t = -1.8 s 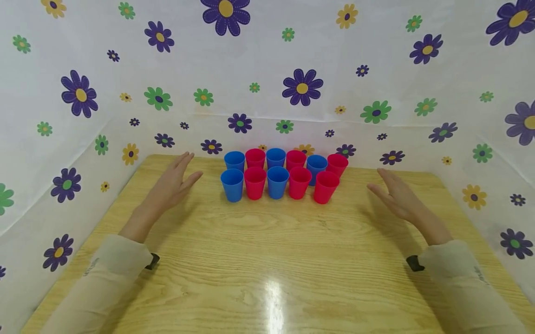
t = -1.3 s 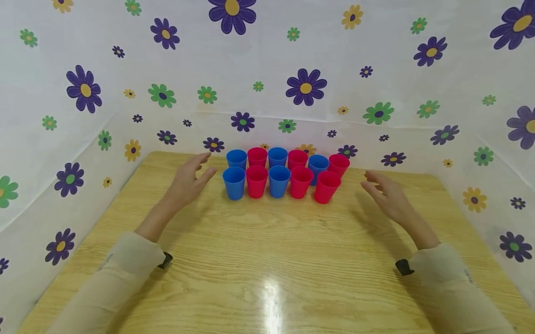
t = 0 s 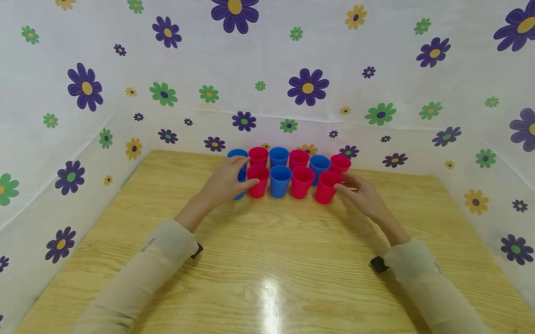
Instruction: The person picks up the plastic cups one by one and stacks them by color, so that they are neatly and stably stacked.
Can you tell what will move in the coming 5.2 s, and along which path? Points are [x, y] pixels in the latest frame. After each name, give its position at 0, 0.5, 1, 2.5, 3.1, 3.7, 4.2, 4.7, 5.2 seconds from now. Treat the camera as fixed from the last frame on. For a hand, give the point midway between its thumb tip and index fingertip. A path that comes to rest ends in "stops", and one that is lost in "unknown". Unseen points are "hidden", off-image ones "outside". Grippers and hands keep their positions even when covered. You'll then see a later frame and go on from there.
red plastic cup: [258, 182] [259, 182] [260, 183] [243, 211] [234, 216] stops
red plastic cup: [328, 187] [328, 188] [328, 188] [334, 195] [343, 191] [335, 188] [316, 185] [280, 182] [257, 180]
left hand: [256, 170] [262, 174] [263, 175] [247, 204] [239, 207] stops
right hand: [337, 179] [330, 180] [328, 180] [334, 187] [342, 183] [336, 180] [317, 176] [283, 173] [260, 172]

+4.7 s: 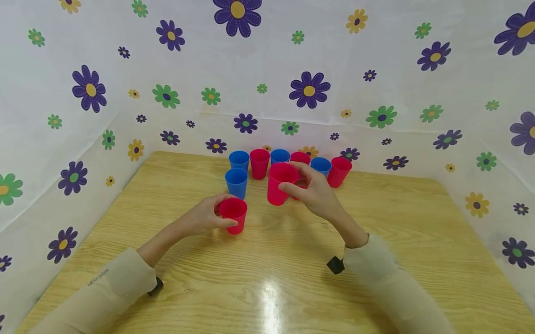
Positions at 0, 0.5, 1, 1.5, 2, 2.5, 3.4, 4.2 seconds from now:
red plastic cup: [281, 184] [258, 182] [240, 187] [235, 192] [233, 207] [233, 207] [234, 207] hidden
right hand: [284, 175] [261, 173] [243, 178] [238, 184] [240, 193] [248, 196] [291, 208] [331, 206]

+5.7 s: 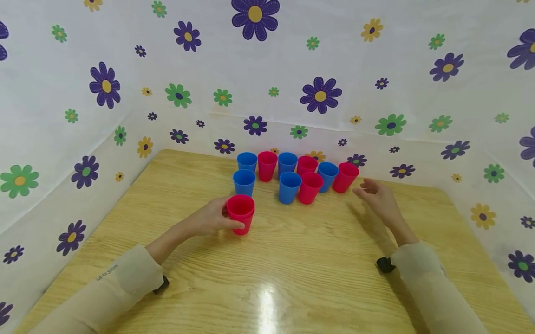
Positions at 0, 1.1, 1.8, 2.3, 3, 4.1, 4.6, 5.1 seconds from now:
red plastic cup: [345, 177] [346, 177] [352, 182] [358, 188] [362, 201] [334, 213] [314, 209] [290, 199]
right hand: [357, 183] [343, 171] [350, 174] [356, 181] [357, 194] [332, 206] [312, 202] [290, 191]

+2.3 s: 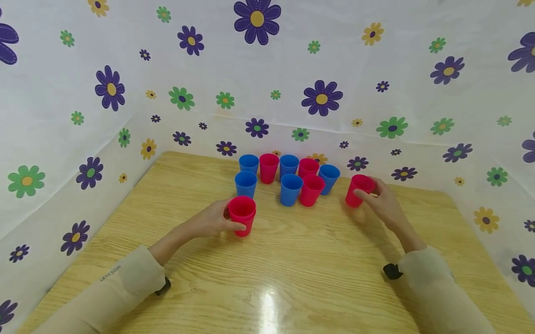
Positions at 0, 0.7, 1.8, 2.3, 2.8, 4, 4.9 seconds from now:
red plastic cup: [359, 190] [362, 204] [335, 215] [315, 210] [291, 200] [253, 185] [240, 203]
right hand: [358, 183] [359, 196] [333, 208] [313, 204] [291, 193] [254, 179] [249, 191]

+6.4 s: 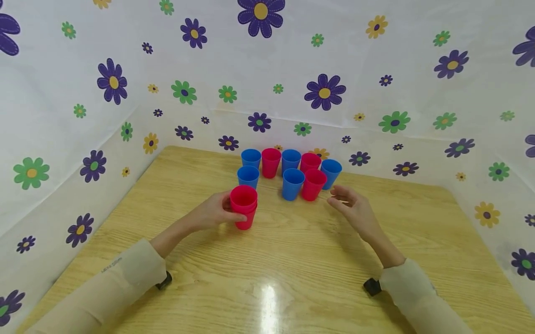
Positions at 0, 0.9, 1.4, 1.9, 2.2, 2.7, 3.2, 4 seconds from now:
red plastic cup: [313, 185] [313, 185] [312, 185] [315, 187] [322, 190] [332, 202] [334, 215] [314, 217]
right hand: [329, 192] [321, 182] [314, 179] [316, 179] [320, 183] [330, 194] [332, 207] [311, 211]

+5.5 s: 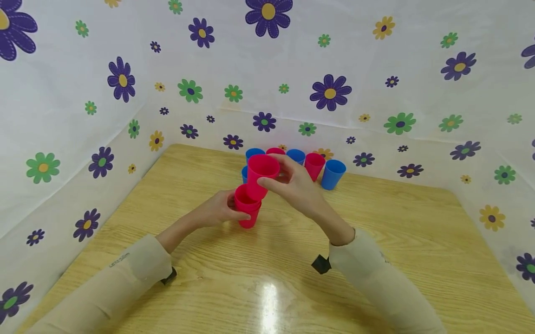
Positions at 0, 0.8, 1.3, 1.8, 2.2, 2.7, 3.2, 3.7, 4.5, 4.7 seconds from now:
red plastic cup: [262, 176] [252, 182] [247, 192] stops
right hand: [264, 169] [255, 176] [257, 181] [273, 173] [296, 162] [318, 153] [322, 152] [315, 156] stops

